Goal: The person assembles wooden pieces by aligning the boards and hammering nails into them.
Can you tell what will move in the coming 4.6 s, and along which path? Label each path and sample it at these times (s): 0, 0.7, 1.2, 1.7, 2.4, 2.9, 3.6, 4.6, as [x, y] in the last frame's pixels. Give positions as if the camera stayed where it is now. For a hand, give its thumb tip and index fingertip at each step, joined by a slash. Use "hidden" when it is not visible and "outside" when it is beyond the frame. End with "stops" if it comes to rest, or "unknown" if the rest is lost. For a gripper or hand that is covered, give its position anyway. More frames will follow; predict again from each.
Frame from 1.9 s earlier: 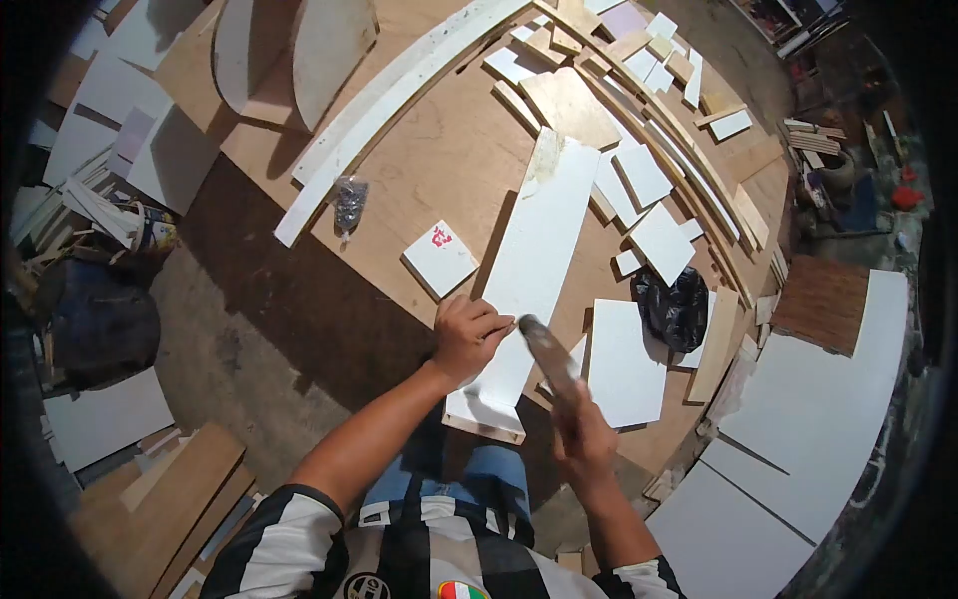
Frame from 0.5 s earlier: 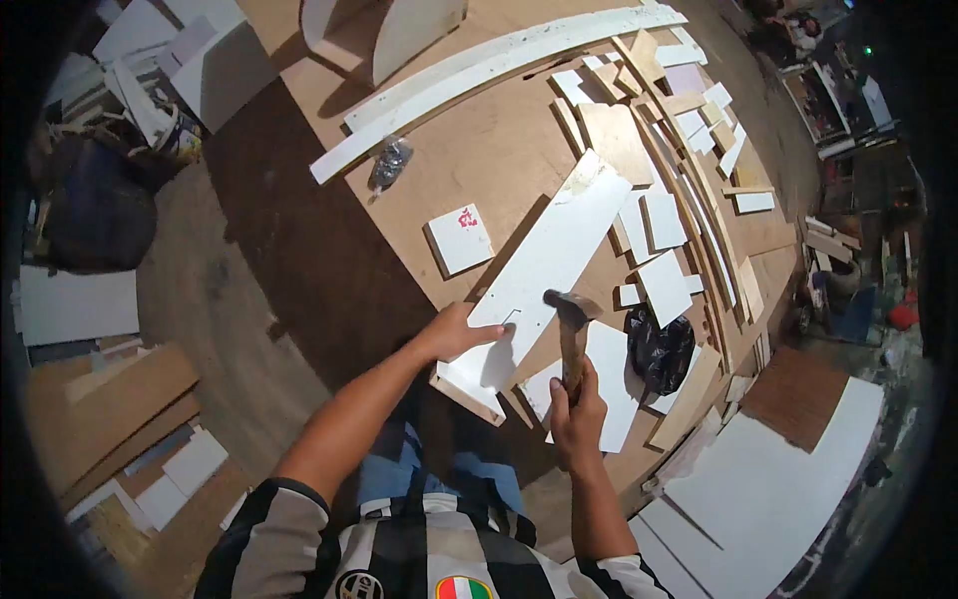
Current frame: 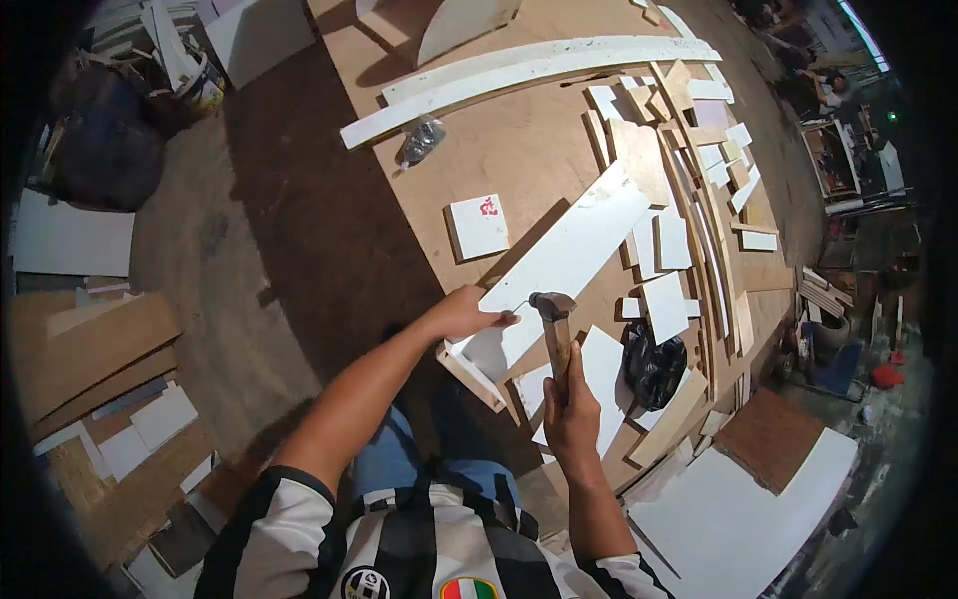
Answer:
claw hammer with wooden handle: [558, 350] [560, 348] [573, 371] [551, 349] [545, 351] [578, 365] [590, 282] [574, 280]
right hand: [550, 384]/[576, 342] [556, 395]/[574, 349] [553, 400]/[595, 375] [545, 381]/[570, 347] [538, 384]/[564, 349] [561, 392]/[600, 359] [603, 290]/[602, 276] [591, 293]/[585, 274]

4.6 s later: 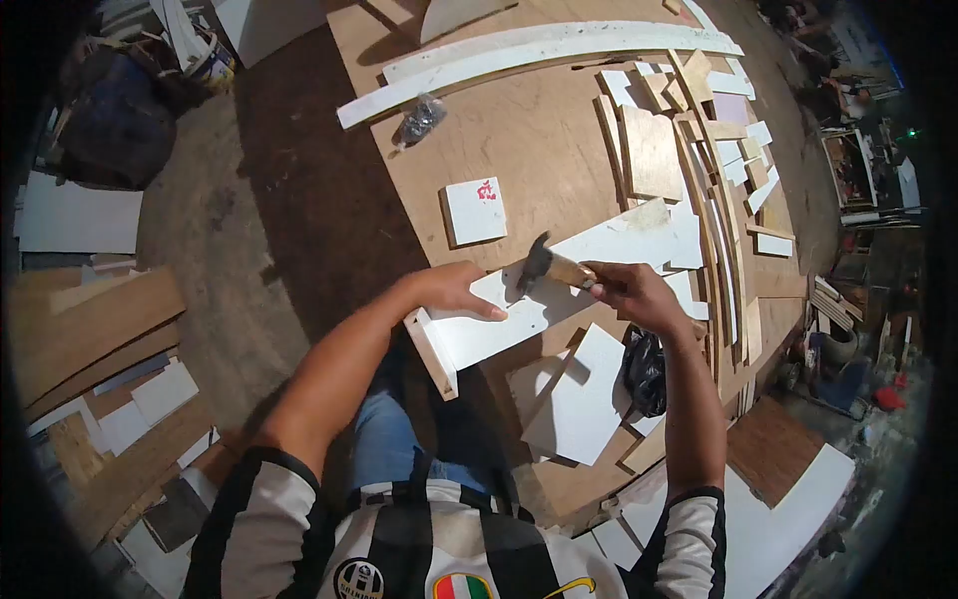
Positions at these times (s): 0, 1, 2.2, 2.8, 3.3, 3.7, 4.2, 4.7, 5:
claw hammer with wooden handle: [572, 274] [580, 349] [572, 363] [572, 361] [558, 365] [559, 392] [568, 383] [545, 352] [561, 356]
left hand: [498, 319]/[491, 303] [503, 320]/[495, 305] [504, 324]/[495, 311] [507, 318]/[501, 302] [507, 325]/[496, 311] [508, 325]/[502, 310] [492, 339]/[492, 315] [507, 333]/[504, 311] [504, 332]/[501, 312]
right hand: [589, 290]/[585, 268] [567, 379]/[595, 342] [547, 390]/[587, 356] [554, 393]/[594, 359] [539, 385]/[567, 353] [536, 407]/[580, 392] [537, 398]/[581, 378] [530, 381]/[563, 349] [540, 381]/[577, 347]

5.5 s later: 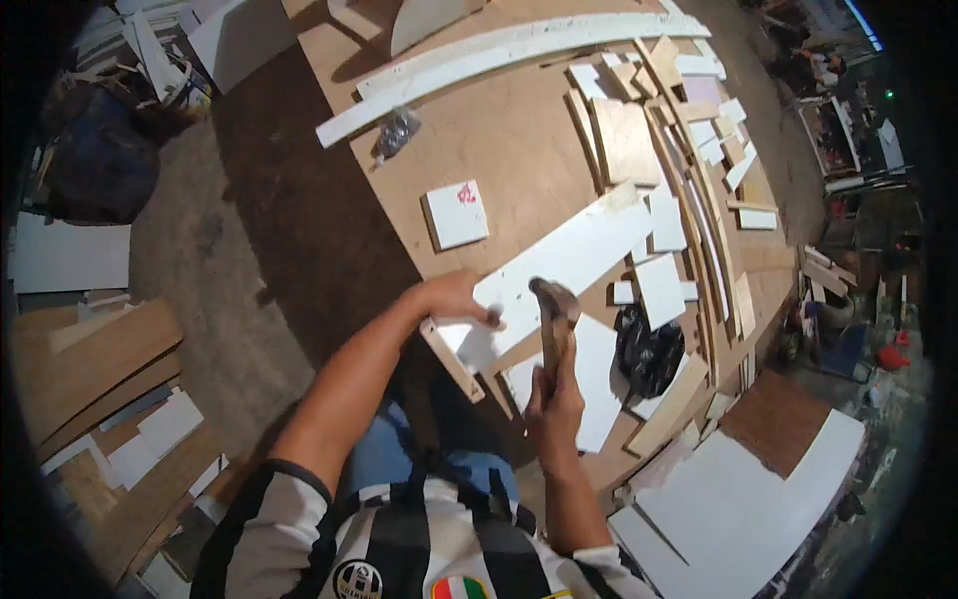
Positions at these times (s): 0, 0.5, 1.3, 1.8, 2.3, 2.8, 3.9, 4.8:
claw hammer with wooden handle: [552, 344] [542, 337] [536, 343] [569, 331] [533, 321] stops
long white board assembly with cross pieces: [537, 279] [537, 280] [538, 280] [545, 278] [558, 288] [583, 335] [610, 231] [556, 111]
left hand: [498, 327]/[492, 307] [497, 328]/[492, 312] [495, 330]/[493, 312] [485, 338]/[487, 316] [444, 340]/[437, 333] [434, 357]/[441, 347] [503, 186]/[509, 186] [509, 149]/[515, 157]
right hand: [535, 380]/[567, 341] [535, 369]/[560, 329] [533, 375]/[556, 334] [567, 325]/[562, 326] [554, 307]/[558, 305] [527, 334]/[507, 300] [626, 180]/[583, 185] [583, 162]/[583, 161]

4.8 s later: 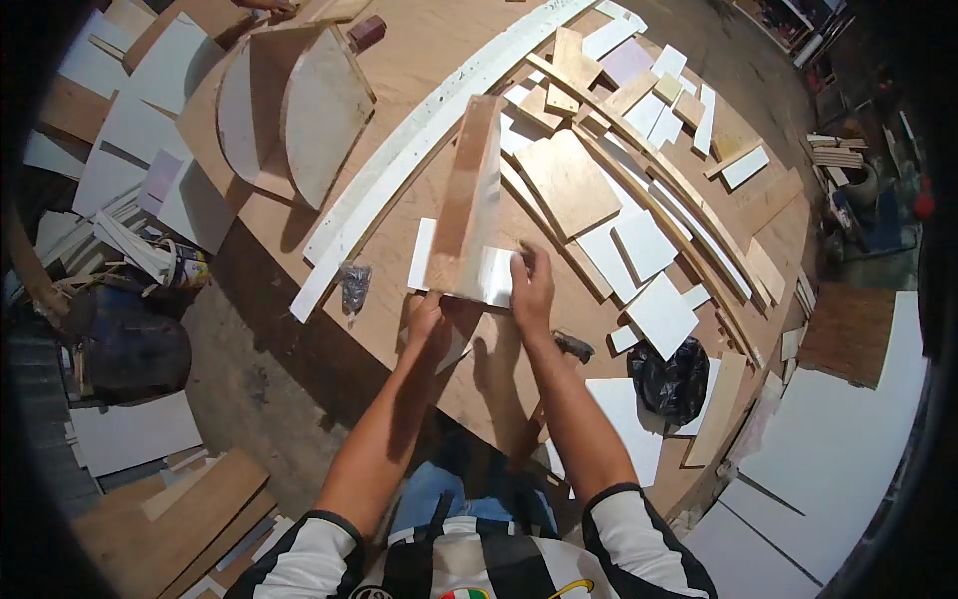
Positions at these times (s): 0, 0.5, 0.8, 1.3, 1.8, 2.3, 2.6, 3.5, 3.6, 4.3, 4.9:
long white board assembly with cross pieces: [467, 217] [475, 211] [477, 209] [467, 205] [460, 202] [456, 202] [469, 205] [463, 287] [462, 280] [470, 239] [468, 231]
small white square board with red mark: [454, 341] [444, 347] [476, 361] [545, 334] [525, 319] [505, 356] [500, 374] [499, 383] stops
left hand: [443, 277]/[456, 274] [425, 278]/[431, 276] [426, 291]/[385, 268] [482, 311]/[463, 263] [478, 319]/[463, 273] [482, 290]/[475, 279] [459, 286]/[448, 279] [453, 311]/[447, 302] [458, 302]/[447, 303] [467, 251]/[452, 249] [461, 276]/[431, 233]
right hand: [517, 254]/[521, 245] [446, 369]/[466, 340] [464, 383]/[502, 350] [560, 346]/[573, 329] [538, 335]/[552, 321] [524, 361]/[535, 347] [513, 381]/[533, 372] [456, 314]/[482, 292] [458, 307]/[472, 289] [541, 287]/[558, 273] [633, 272]/[660, 262]

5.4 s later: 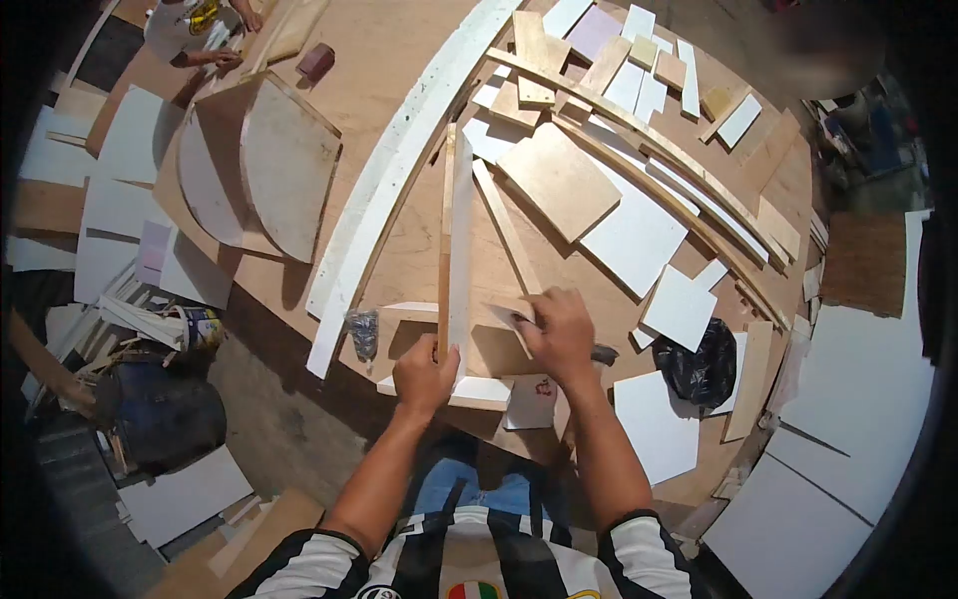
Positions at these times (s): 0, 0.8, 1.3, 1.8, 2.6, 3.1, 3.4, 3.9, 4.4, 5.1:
small plain white board: [512, 319] [467, 268] [470, 262] [474, 267] [519, 306] [522, 323] [528, 312] [498, 289] [479, 257] [485, 249]
left hand: [454, 347]/[439, 341] [452, 310]/[434, 267] [445, 244]/[442, 265] [453, 247]/[442, 265] [494, 318]/[492, 298] [518, 324]/[519, 306] [521, 321]/[518, 305] [467, 284]/[463, 282] [437, 245]/[441, 249] [450, 242]/[438, 241]
right hand: [520, 318]/[524, 295] [486, 278]/[477, 264] [487, 268]/[479, 259] [488, 270]/[482, 261] [526, 308]/[547, 284] [531, 302]/[531, 303] [545, 293]/[542, 293] [522, 317]/[512, 282] [511, 272]/[489, 250] [515, 267]/[487, 246]

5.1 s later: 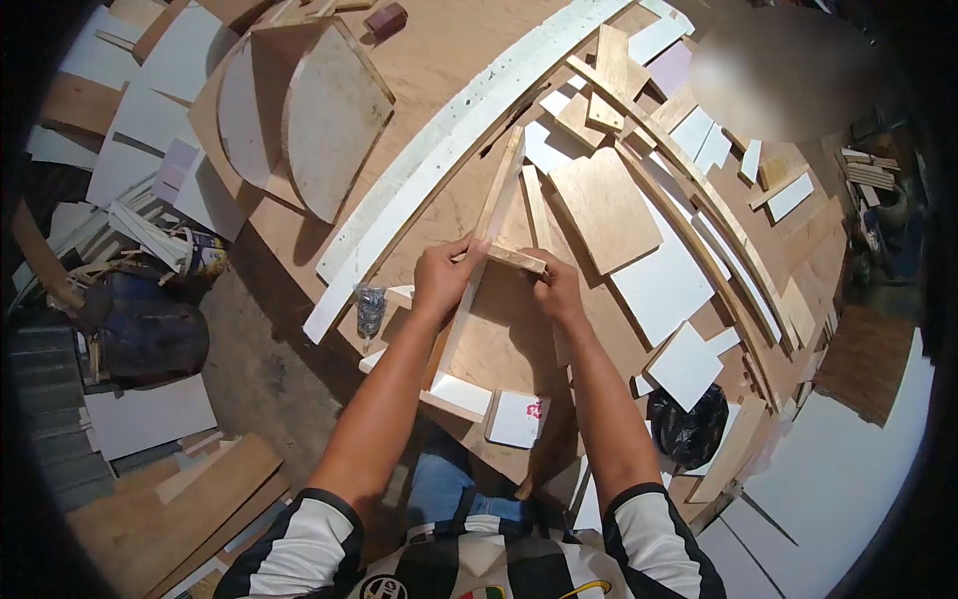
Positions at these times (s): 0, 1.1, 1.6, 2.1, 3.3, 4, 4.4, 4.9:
long white board assembly with cross pieces: [479, 255] [478, 253] [480, 250] [481, 253] [480, 253] [521, 299] [518, 317] [504, 298]
small plain white board: [516, 259] [514, 262] [515, 258] [512, 266] [497, 255] [487, 267] [499, 275] [530, 333]
left hand: [484, 244]/[471, 239] [485, 247]/[472, 239] [483, 244]/[472, 237] [484, 251]/[474, 248] [457, 354]/[443, 345] [458, 374]/[436, 330] [447, 380]/[434, 341] [431, 354]/[426, 317]
right hand: [541, 285]/[519, 257] [536, 283]/[519, 256] [538, 278]/[518, 254] [534, 286]/[515, 262] [506, 271]/[507, 262] [495, 319]/[505, 293] [523, 326]/[530, 312] [517, 339]/[532, 332]

